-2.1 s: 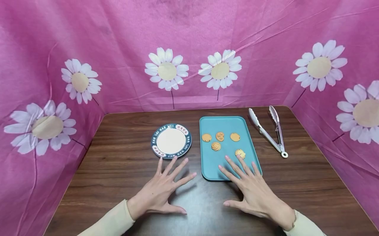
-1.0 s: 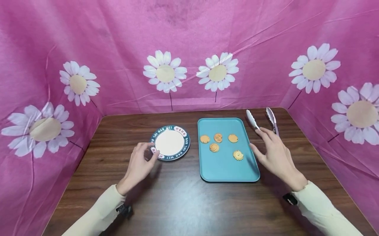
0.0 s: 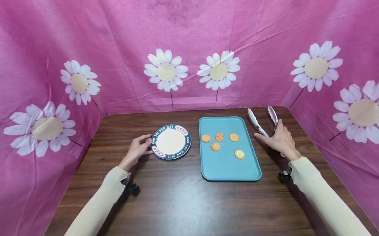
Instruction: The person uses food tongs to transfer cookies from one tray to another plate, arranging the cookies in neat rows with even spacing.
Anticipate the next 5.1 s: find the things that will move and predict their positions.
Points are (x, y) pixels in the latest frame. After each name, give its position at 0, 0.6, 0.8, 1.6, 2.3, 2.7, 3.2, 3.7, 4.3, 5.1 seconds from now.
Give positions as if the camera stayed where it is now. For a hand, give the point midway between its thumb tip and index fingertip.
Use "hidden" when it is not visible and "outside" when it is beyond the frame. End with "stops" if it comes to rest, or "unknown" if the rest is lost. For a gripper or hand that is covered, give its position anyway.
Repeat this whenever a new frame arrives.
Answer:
round white plate with blue lettered rim: (171, 142) (173, 143) (175, 144) (178, 146) stops
white and metal food tongs: (269, 130) (268, 128) (267, 129) (269, 135) (263, 148) (263, 154) (266, 158) (267, 160) stops
left hand: (153, 138) (157, 140) (158, 141) (161, 145) stops
right hand: (275, 127) (272, 128) (271, 128) (269, 131) (262, 147) (263, 155) (266, 160) stops

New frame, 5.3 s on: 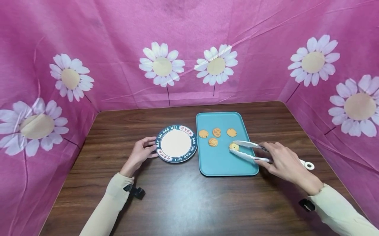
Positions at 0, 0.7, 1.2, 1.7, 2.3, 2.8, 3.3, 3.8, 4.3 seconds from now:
white and metal food tongs: (264, 155) (242, 146) (225, 140) (210, 139) (200, 137) (192, 136) (189, 135) (189, 136) (193, 135)
pale yellow ring cookie: (234, 147) (214, 142) (199, 137) (185, 138) (176, 138) (170, 138) stops
right hand: (262, 154) (240, 147) (224, 141) (207, 140) (197, 138) (190, 138) (187, 137) (188, 137) (193, 136)

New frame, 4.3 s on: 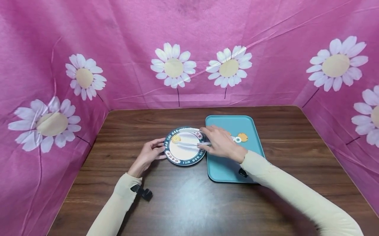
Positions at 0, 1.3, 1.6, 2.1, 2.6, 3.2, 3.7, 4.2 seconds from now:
white and metal food tongs: (203, 138) (235, 146) (240, 148) (245, 150) (251, 152) stops
right hand: (202, 139) (233, 146) (239, 149) (244, 151) (249, 153) (254, 154) stops

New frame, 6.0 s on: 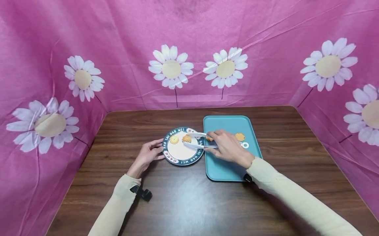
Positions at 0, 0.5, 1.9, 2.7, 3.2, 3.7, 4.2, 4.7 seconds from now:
white and metal food tongs: (211, 142) (208, 141) (213, 136) (237, 137) (251, 140) (262, 144) (266, 145) (267, 146)
right hand: (210, 143) (206, 142) (212, 137) (235, 138) (252, 140) (261, 145) (265, 145) (266, 147)

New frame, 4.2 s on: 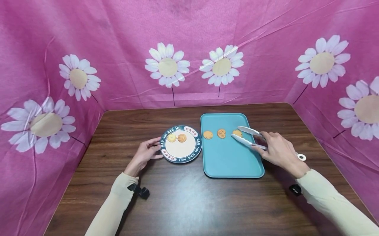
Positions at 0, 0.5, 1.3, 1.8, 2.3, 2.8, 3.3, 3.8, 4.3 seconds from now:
white and metal food tongs: (262, 142) (263, 143) (260, 141) (250, 139) (236, 138) (224, 139) (218, 139) stops
flat round golden cookie: (237, 134) (237, 133) (234, 132) (224, 131) (210, 132) (199, 135) (194, 137) stops
right hand: (261, 142) (262, 143) (259, 141) (249, 138) (234, 138) (222, 140) (216, 139) stops

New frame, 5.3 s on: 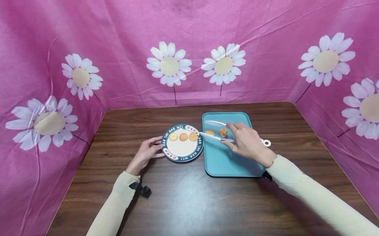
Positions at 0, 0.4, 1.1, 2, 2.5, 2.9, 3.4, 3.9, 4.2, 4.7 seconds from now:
white and metal food tongs: (230, 134) (242, 134) (247, 138) (248, 140) (248, 141) (245, 139) (234, 141) (222, 142) (214, 142) (202, 147)
pretzel-shaped cookie: (223, 132) (223, 132) (223, 132) (223, 132) (223, 131) (220, 130) (208, 133) (196, 135) (189, 137) (177, 144)
right hand: (228, 134) (241, 134) (247, 139) (247, 140) (247, 140) (245, 139) (232, 141) (220, 142) (213, 144) (200, 148)

